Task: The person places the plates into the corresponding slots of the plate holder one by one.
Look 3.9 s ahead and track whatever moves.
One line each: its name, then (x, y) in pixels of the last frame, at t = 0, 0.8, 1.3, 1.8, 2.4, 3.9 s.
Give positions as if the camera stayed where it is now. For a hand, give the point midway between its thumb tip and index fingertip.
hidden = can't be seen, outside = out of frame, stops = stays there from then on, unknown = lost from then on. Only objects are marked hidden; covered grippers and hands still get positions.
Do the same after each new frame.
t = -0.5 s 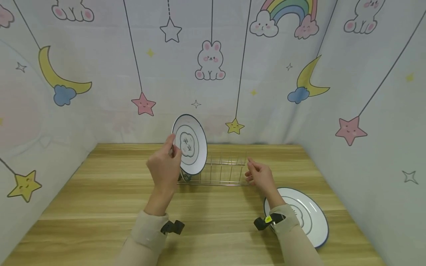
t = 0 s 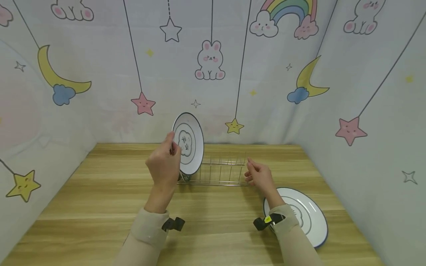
white plate with blue rim: (188, 144) (192, 151) (195, 155) stops
left hand: (170, 137) (183, 146) (188, 151) (191, 154) (188, 156) (159, 158)

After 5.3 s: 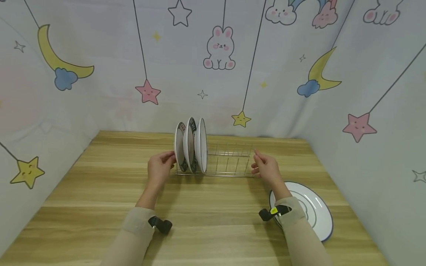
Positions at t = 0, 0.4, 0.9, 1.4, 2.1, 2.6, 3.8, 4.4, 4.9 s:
white plate with blue rim: (301, 211) (301, 211) (301, 211) (301, 211) (301, 211) (297, 206) (289, 190) (292, 186) (286, 172)
right hand: (250, 152) (253, 152) (262, 157) (268, 168) (267, 190) (261, 194) (265, 197) (270, 186) (274, 177)

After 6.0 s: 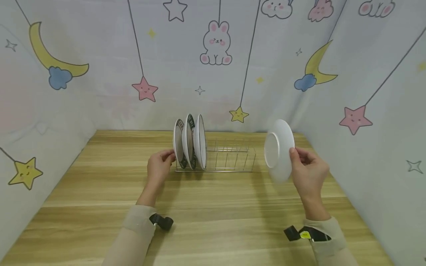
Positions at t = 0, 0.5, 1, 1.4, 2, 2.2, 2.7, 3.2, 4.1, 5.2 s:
white plate with blue rim: (280, 151) (272, 143) (252, 133) (236, 131) (220, 133) (218, 135) (216, 141) (213, 142) stops
right hand: (286, 148) (281, 139) (262, 130) (245, 126) (225, 128) (222, 130) (217, 135) (212, 138) (210, 141) (241, 143)

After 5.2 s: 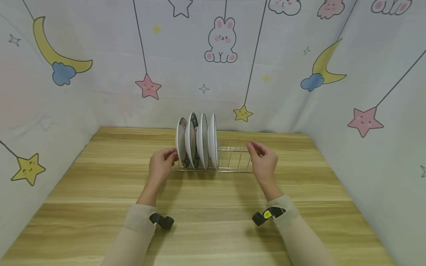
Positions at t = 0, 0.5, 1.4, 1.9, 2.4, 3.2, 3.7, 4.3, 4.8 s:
white plate with blue rim: (203, 141) (203, 141) (203, 141) (203, 143) (203, 144) (198, 145) (193, 145) (188, 145) (183, 145)
white plate with blue rim: (213, 141) (213, 141) (213, 141) (214, 143) (214, 144) (208, 147) (203, 147) (198, 147) (192, 148)
metal wire plate rack: (219, 160) (219, 160) (219, 160) (221, 162) (221, 167) (218, 169) (212, 171) (210, 172) (205, 170)
left hand: (175, 151) (175, 151) (175, 151) (173, 153) (172, 163) (189, 180) (200, 177) (210, 173) (210, 170)
right hand: (244, 143) (257, 149) (253, 155) (254, 159) (253, 164) (247, 170) (240, 173) (232, 180) (223, 184)

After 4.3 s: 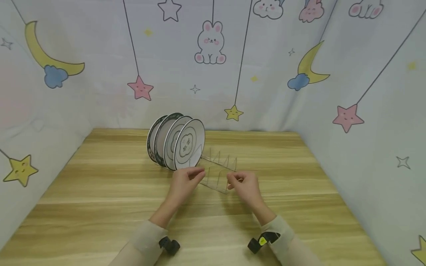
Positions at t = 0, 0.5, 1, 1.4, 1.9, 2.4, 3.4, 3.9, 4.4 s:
white plate with blue rim: (179, 143) (174, 143) (174, 143) (174, 142) (174, 142) (175, 142) (187, 138) (192, 136) hidden
right hand: (223, 176) (214, 181) (222, 172) (229, 160) (226, 163) (226, 165) (225, 172) (222, 178) unknown

